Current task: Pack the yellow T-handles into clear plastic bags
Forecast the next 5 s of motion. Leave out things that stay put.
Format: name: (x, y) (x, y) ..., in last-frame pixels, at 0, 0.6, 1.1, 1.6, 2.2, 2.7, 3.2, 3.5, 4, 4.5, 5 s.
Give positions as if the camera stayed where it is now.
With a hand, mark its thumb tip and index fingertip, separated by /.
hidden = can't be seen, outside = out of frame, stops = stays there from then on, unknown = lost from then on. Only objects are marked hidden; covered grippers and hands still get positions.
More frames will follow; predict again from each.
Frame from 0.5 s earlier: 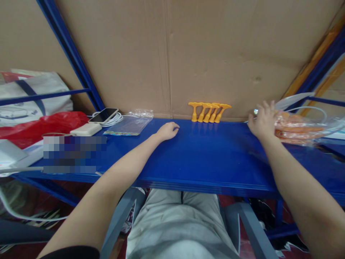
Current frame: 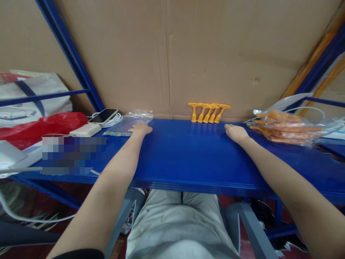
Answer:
clear plastic bag with green header: (129, 124) (147, 125) (176, 127) (179, 128) (178, 129) (178, 129) (177, 129) (173, 129) (168, 128) stops
yellow T-handle: (194, 112) (194, 112) (194, 112) (194, 112) (195, 112) (199, 109) (210, 124) (209, 131) (212, 132) (206, 130) (198, 128)
left hand: (150, 128)/(143, 123) (157, 135)/(161, 132) (174, 138)/(183, 141) (167, 133)/(169, 138) (163, 132)/(164, 133) (163, 132)/(165, 131) (164, 132)/(166, 131) (161, 130)/(160, 128) (160, 127)/(157, 126) unknown
right hand: (227, 129)/(225, 129) (223, 129)/(221, 131) (217, 114)/(217, 114) (195, 111)/(194, 108) (197, 107)/(195, 105) (198, 109)/(198, 106) (207, 124)/(209, 122) (206, 130)/(207, 129) (218, 137)/(217, 133) unknown

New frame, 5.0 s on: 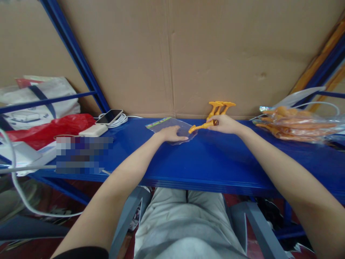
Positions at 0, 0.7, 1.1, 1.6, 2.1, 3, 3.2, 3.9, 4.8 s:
clear plastic bag with green header: (171, 129) (170, 128) (176, 127) (182, 126) (189, 126) (197, 129) (197, 129) (202, 130) (196, 131)
yellow T-handle: (202, 127) (195, 131) (195, 129) (191, 128) (194, 129) (196, 130) (195, 130) (189, 129) (184, 133)
left hand: (188, 139)/(180, 129) (184, 128)/(184, 130) (189, 126)/(191, 126) (164, 125)/(158, 119) (169, 128)/(174, 121) (182, 134)/(185, 125) (181, 133)/(184, 125) (177, 131)/(181, 124) (181, 127)/(182, 121)
right hand: (208, 127)/(206, 124) (201, 131)/(199, 128) (197, 131)/(195, 128) (196, 130)/(200, 127) (200, 131)/(199, 128) (204, 131)/(207, 133) (201, 132)/(203, 133) (194, 132)/(193, 132) (196, 140)/(189, 133)

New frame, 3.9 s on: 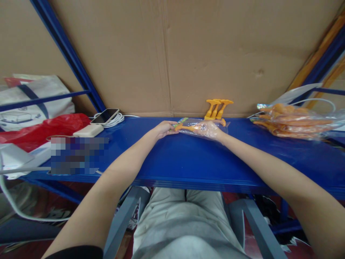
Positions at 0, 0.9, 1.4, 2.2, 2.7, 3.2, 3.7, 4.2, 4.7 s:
clear plastic bag with green header: (200, 128) (194, 129) (182, 126) (180, 125) (180, 126) (180, 126) (181, 126) (180, 126) (194, 131)
yellow T-handle: (187, 128) (181, 132) (170, 129) (171, 129) (171, 129) (171, 129) (171, 129) (171, 129) (183, 134)
yellow T-handle: (217, 121) (217, 121) (217, 121) (214, 120) (220, 129) (220, 131) (216, 128) (210, 125) (199, 129)
left hand: (174, 130)/(178, 122) (179, 125)/(179, 120) (164, 124)/(164, 118) (169, 124)/(172, 126) (169, 124)/(171, 128) (170, 124)/(172, 128) (170, 124)/(172, 128) (170, 124)/(173, 127) (183, 129)/(183, 124)
right hand: (192, 131)/(191, 130) (193, 138)/(187, 132) (213, 119)/(209, 121) (217, 125)/(217, 119) (218, 124)/(216, 122) (223, 129)/(216, 125) (223, 129)/(219, 124) (215, 128)/(212, 126) (202, 132)/(201, 131)

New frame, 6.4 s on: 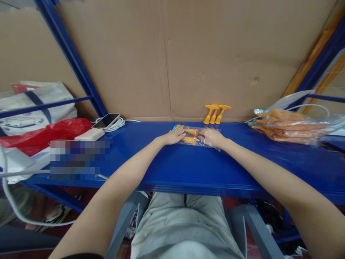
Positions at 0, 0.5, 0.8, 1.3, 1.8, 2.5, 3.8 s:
clear plastic bag with green header: (197, 137) (183, 131) (184, 132) (184, 131) (183, 131) (184, 131) (189, 138)
yellow T-handle: (187, 140) (175, 135) (175, 135) (175, 135) (175, 135) (175, 135) (177, 141)
yellow T-handle: (189, 132) (176, 128) (176, 128) (176, 128) (176, 128) (176, 128) (181, 133)
yellow T-handle: (209, 114) (209, 114) (209, 114) (208, 115) (210, 124) (218, 130) (199, 131)
left hand: (185, 133)/(184, 130) (172, 130)/(172, 127) (173, 130)/(173, 128) (173, 130)/(173, 128) (173, 130)/(173, 127) (174, 130)/(173, 128) (175, 131)/(179, 132)
right hand: (199, 136)/(199, 135) (212, 125)/(211, 124) (212, 116)/(208, 107) (206, 114)/(206, 106) (212, 127)/(210, 124) (221, 133)/(220, 129) (205, 132)/(204, 132)

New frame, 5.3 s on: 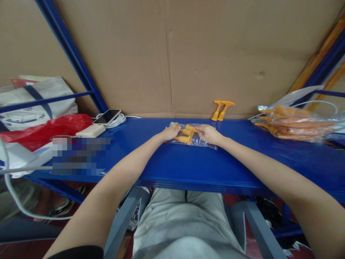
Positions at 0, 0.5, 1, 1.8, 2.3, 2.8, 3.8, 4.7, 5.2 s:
yellow T-handle: (193, 129) (193, 130) (192, 129) (189, 128) (188, 126) (186, 126) (189, 127) stops
left hand: (180, 127)/(179, 124) (184, 128)/(183, 125) (183, 128)/(184, 124) (178, 125)/(177, 121) (169, 121)/(172, 123) (170, 121)/(174, 125) (174, 120)/(179, 122) (171, 123)/(175, 126) (173, 125)/(176, 125)
right hand: (199, 133)/(193, 132) (199, 133)/(191, 130) (197, 130)/(194, 130) (197, 130)/(198, 131) (194, 132)/(198, 135) (194, 132)/(194, 132) (195, 133)/(198, 134) (188, 142)/(189, 143) (190, 136)/(188, 139)

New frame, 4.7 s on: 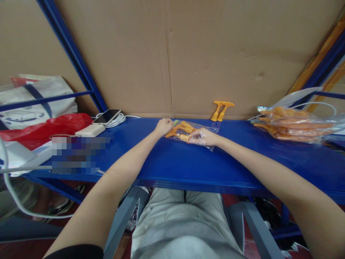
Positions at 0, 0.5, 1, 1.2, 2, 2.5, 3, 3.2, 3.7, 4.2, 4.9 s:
clear plastic bag with green header: (193, 133) (196, 133) (197, 133) (197, 133) (197, 133) (197, 133) (197, 132) (197, 132) (195, 131) (193, 131) (187, 128)
left hand: (171, 123)/(175, 126) (173, 125)/(176, 126) (176, 127)/(177, 126) (177, 128)/(178, 129) (177, 129)/(178, 127) (177, 129)/(178, 127) (175, 129)/(179, 126) (175, 129)/(178, 126) (179, 127)/(184, 124) (180, 129)/(186, 128) (172, 127)/(176, 126)
right hand: (188, 142)/(188, 143) (190, 136)/(188, 139) (189, 136)/(187, 139) (189, 136)/(187, 138) (190, 138)/(188, 140) (189, 137)/(188, 139) (189, 136)/(186, 139) (188, 135)/(187, 139) (187, 134)/(185, 135) (190, 134)/(187, 133) (227, 110)/(225, 106)

